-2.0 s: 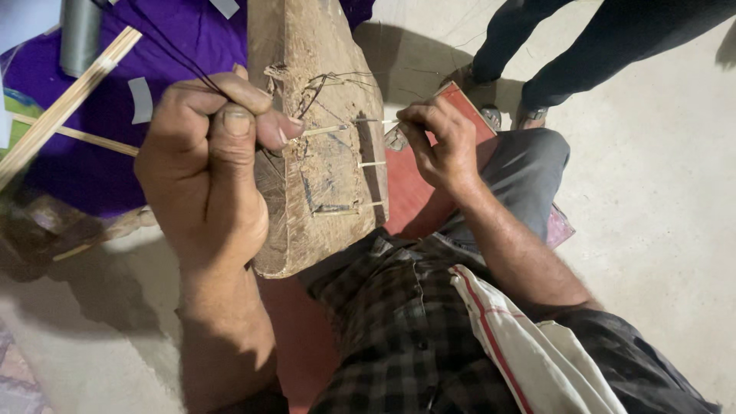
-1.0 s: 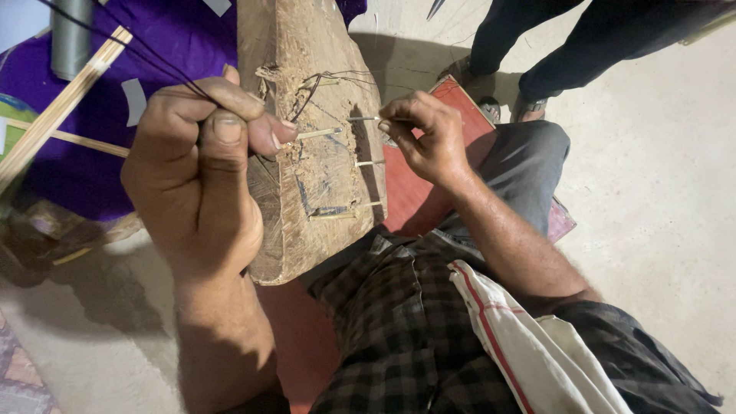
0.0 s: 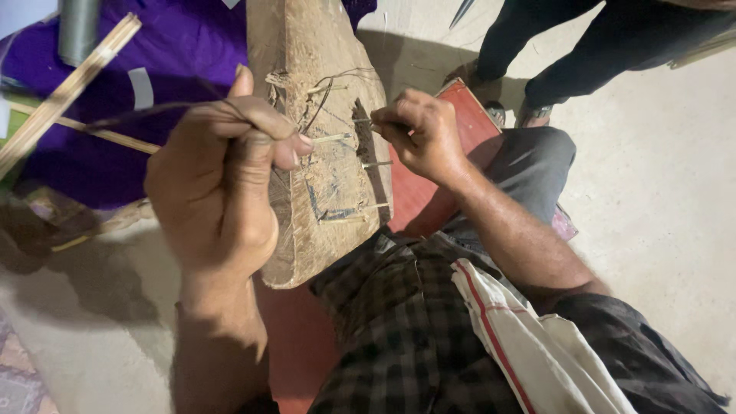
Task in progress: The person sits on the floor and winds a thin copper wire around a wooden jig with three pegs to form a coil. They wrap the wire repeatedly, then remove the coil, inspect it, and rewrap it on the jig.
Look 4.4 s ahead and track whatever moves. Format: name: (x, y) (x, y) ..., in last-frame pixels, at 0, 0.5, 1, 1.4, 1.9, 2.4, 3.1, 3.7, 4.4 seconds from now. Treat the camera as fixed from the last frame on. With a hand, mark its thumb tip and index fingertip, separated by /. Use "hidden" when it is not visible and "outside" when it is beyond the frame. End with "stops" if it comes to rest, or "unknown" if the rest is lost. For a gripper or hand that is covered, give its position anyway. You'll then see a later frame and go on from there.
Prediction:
thin copper wire: (315, 108) (328, 101) (326, 96) (330, 102) (324, 97) (324, 103) (330, 88) (342, 108) (327, 93)
left hand: (259, 124)/(272, 139) (287, 120)/(300, 144) (291, 124)/(304, 134) (300, 128)/(311, 138) (279, 110)/(285, 139) (279, 113)/(290, 139) (263, 102)/(298, 108) (291, 107)/(306, 116) (272, 100)/(289, 107)
right hand: (378, 123)/(379, 116) (385, 124)/(388, 116) (381, 122)/(381, 114) (391, 124)/(388, 114) (384, 120)/(384, 114) (380, 126)/(382, 122) (380, 168)/(382, 155) (366, 223)/(372, 198) (402, 162)/(412, 167)

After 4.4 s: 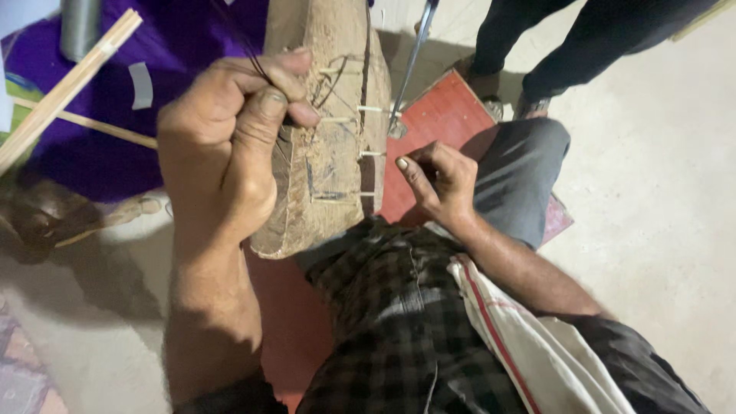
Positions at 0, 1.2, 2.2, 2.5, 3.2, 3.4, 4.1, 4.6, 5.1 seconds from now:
thin copper wire: (331, 85) (330, 85) (336, 83) (339, 82) (336, 81) (340, 89) (328, 89) (321, 96) (316, 83)
left hand: (279, 82)/(295, 91) (276, 87)/(294, 100) (282, 85)/(302, 92) (287, 83)/(305, 89) (281, 82)/(299, 86) (285, 94)/(302, 96) (265, 94)/(289, 95) (268, 133)/(292, 144) (237, 119)/(252, 141)
right hand: (401, 159)/(411, 163) (394, 110)/(388, 116) (386, 181)/(382, 180) (386, 182)/(382, 181) (387, 187)/(385, 184) (395, 162)/(392, 158) (360, 80)/(350, 71) (362, 84)/(351, 70) (387, 158)/(383, 156)

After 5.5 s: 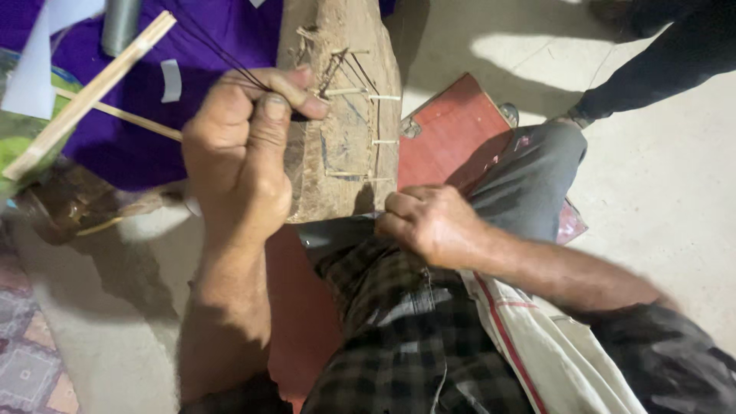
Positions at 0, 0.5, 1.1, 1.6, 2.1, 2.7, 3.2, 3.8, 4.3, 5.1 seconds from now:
thin copper wire: (345, 64) (357, 118) (345, 130) (335, 111) (338, 110) (345, 115) (351, 108) (338, 107) (342, 102) (340, 99)
left hand: (281, 85)/(304, 94) (298, 98)/(321, 112) (284, 133)/(303, 138) (254, 103)/(275, 118) (263, 87)/(288, 100) (273, 88)/(300, 108) (284, 82)/(305, 94) (251, 70)/(279, 82) (255, 73)/(279, 77) (251, 61)/(276, 63)
right hand: (391, 233)/(391, 223) (374, 72)/(404, 43) (392, 81)/(406, 90) (394, 126)/(403, 141) (374, 231)/(383, 233) (387, 46)/(407, 52) (377, 198)/(384, 200) (390, 192)/(383, 190) (367, 18)/(384, 7) (381, 30)/(402, 40)

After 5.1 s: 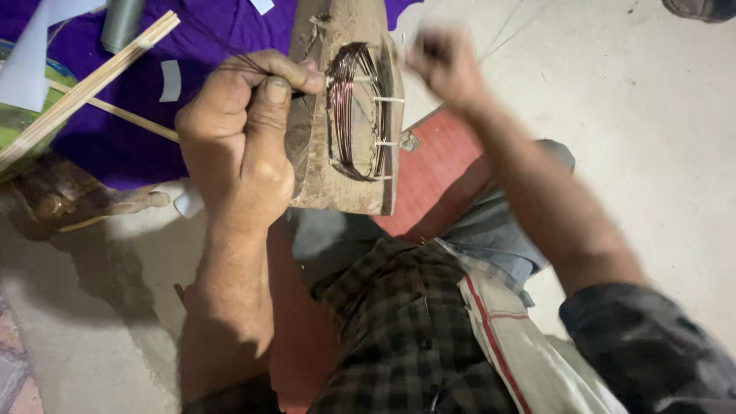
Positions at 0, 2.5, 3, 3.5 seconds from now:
thin copper wire: (352, 110) (376, 95) (354, 126) (354, 133)
left hand: (280, 67)/(303, 70) (307, 61)/(333, 68) (273, 83)/(285, 109) (275, 103)/(283, 131)
right hand: (389, 50)/(408, 61) (392, 183)/(399, 186) (382, 223)/(383, 220) (392, 34)/(414, 41)

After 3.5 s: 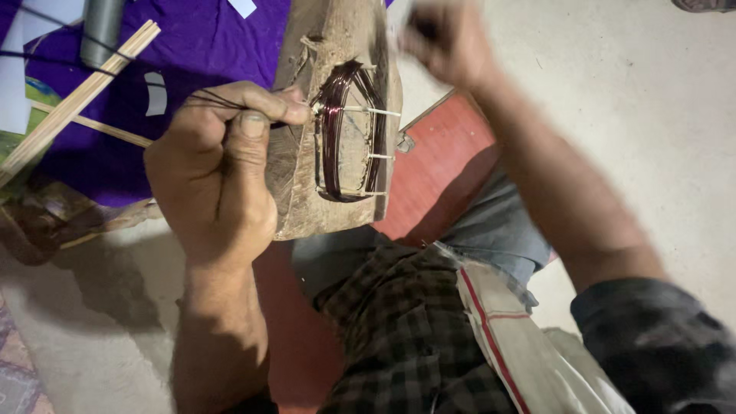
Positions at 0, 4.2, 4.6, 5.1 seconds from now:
thin copper wire: (345, 129) (360, 125) (354, 129) (345, 119)
left hand: (254, 101)/(266, 130) (284, 90)/(306, 94) (273, 89)/(296, 92) (260, 80)/(286, 86)
right hand: (382, 24)/(405, 30) (386, 18)/(402, 16) (382, 233)/(383, 238) (394, 179)/(391, 189)

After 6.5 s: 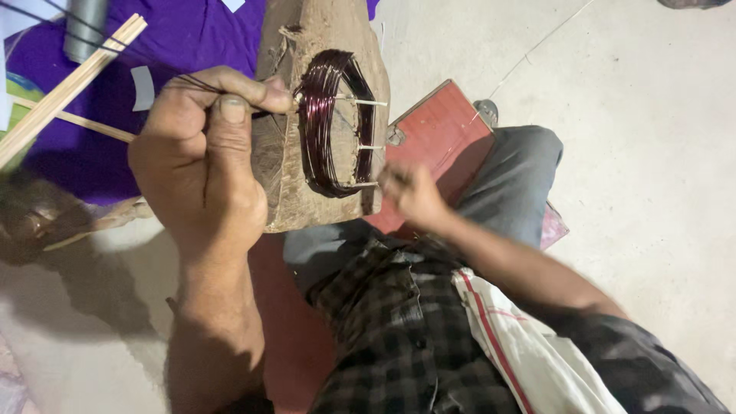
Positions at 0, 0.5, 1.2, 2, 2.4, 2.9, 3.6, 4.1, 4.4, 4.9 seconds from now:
thin copper wire: (331, 121) (341, 119) (342, 125) (347, 123) (344, 106) (339, 130) (335, 133) (343, 129) (342, 128) (337, 115)
left hand: (234, 86)/(261, 93) (265, 82)/(288, 83) (260, 89)/(282, 94) (262, 96)/(285, 102) (259, 86)/(286, 102) (246, 91)/(272, 106) (238, 99)/(264, 106) (257, 92)/(285, 104) (246, 100)/(272, 113) (256, 100)/(279, 103)
right hand: (380, 174)/(377, 181) (363, 18)/(374, 11) (362, 18)/(374, 7) (390, 91)/(393, 100) (385, 173)/(387, 184) (375, 228)/(371, 226) (379, 211)/(379, 209) (373, 32)/(383, 34) (388, 139)/(393, 150) (373, 176)/(369, 170)

